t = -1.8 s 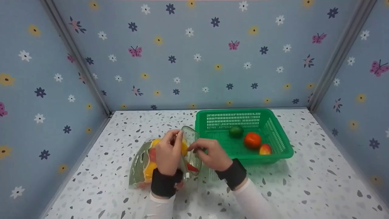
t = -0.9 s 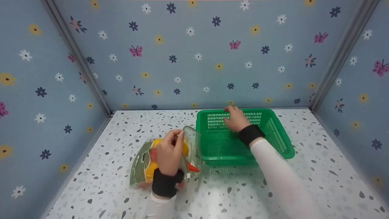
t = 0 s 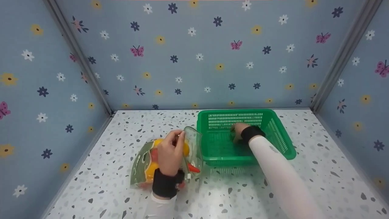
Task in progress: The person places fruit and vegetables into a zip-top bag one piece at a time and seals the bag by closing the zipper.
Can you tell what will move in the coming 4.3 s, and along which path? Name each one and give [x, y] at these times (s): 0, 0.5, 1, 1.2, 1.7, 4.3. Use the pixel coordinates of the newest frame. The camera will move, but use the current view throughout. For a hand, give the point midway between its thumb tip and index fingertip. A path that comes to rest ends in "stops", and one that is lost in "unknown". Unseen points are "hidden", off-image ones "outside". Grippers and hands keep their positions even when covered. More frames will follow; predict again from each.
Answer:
green lime: [234, 131] [232, 126] [229, 117] [229, 116] [226, 125] hidden
right hand: [227, 133] [224, 127] [220, 115] [219, 113] [216, 118] [174, 145]

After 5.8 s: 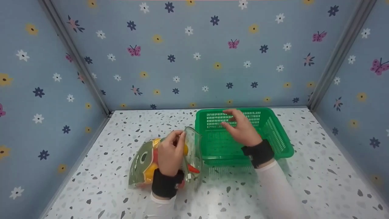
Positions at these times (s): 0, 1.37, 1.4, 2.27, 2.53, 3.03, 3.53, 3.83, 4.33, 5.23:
orange-red tomato: hidden [250, 140] [250, 140] [244, 127] [237, 122] [219, 127] [195, 149] [189, 146] hidden hidden
right hand: [218, 115] [242, 139] [242, 138] [236, 126] [229, 119] [209, 124] [186, 145] [179, 142] [179, 141] [181, 145]

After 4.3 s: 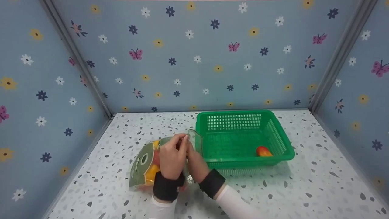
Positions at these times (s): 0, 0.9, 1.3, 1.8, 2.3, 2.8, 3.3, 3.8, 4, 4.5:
right hand: [180, 143] [181, 148] [179, 152] [184, 149] [200, 137] [235, 137] [251, 145] [251, 152] [253, 152] [253, 144]

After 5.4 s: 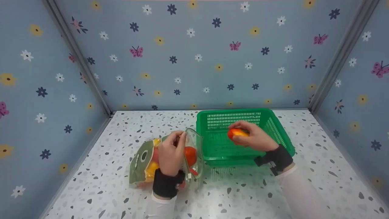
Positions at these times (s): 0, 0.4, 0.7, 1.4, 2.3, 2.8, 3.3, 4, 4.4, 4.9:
clear zip-top bag with green print: [163, 160] [163, 160] [163, 160] [163, 160] [163, 161] [163, 161] [165, 160] [165, 135] [171, 127] [176, 130]
orange-red tomato: [190, 155] [190, 155] [190, 155] [190, 155] [190, 155] [190, 155] [187, 155] [174, 119] [172, 115] [174, 119]
red and yellow mango: [238, 134] [213, 142] [195, 148] hidden hidden hidden hidden hidden hidden hidden
left hand: [181, 131] [182, 131] [182, 130] [183, 131] [181, 131] [180, 131] [175, 130] [137, 94] [140, 89] [162, 91]
right hand: [226, 131] [201, 137] [184, 142] [176, 146] [186, 158] [199, 175] [191, 168] [180, 111] [174, 95] [168, 103]

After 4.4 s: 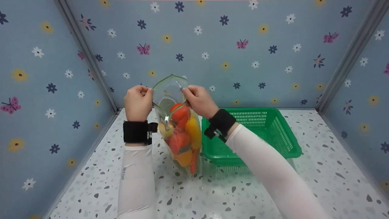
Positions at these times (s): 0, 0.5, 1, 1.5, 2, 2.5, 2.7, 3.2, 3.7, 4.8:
clear zip-top bag with green print: [177, 124] [183, 127] [183, 129] [183, 130] [181, 130] [180, 131] [177, 132] stops
orange-red tomato: [179, 113] [181, 116] [181, 117] hidden hidden hidden hidden [189, 128] [190, 126] [189, 125]
left hand: [147, 87] [169, 88] [171, 90] [169, 89] [161, 84] [155, 104] [153, 104] [144, 102] [144, 101] [141, 101]
right hand: [182, 93] [175, 100] [172, 102] [167, 127] [159, 114] [155, 102] [153, 103] [161, 102] [182, 103] [210, 101]

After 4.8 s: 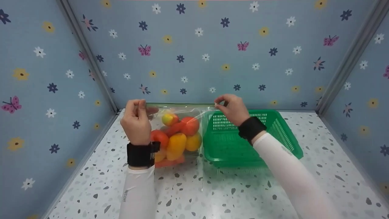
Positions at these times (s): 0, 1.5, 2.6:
clear zip-top bag with green print: [176, 133] [179, 141] [182, 142]
red and yellow mango: [170, 119] [180, 122] [189, 125]
left hand: [142, 101] [172, 106] [184, 127]
right hand: [211, 102] [178, 130] [181, 130]

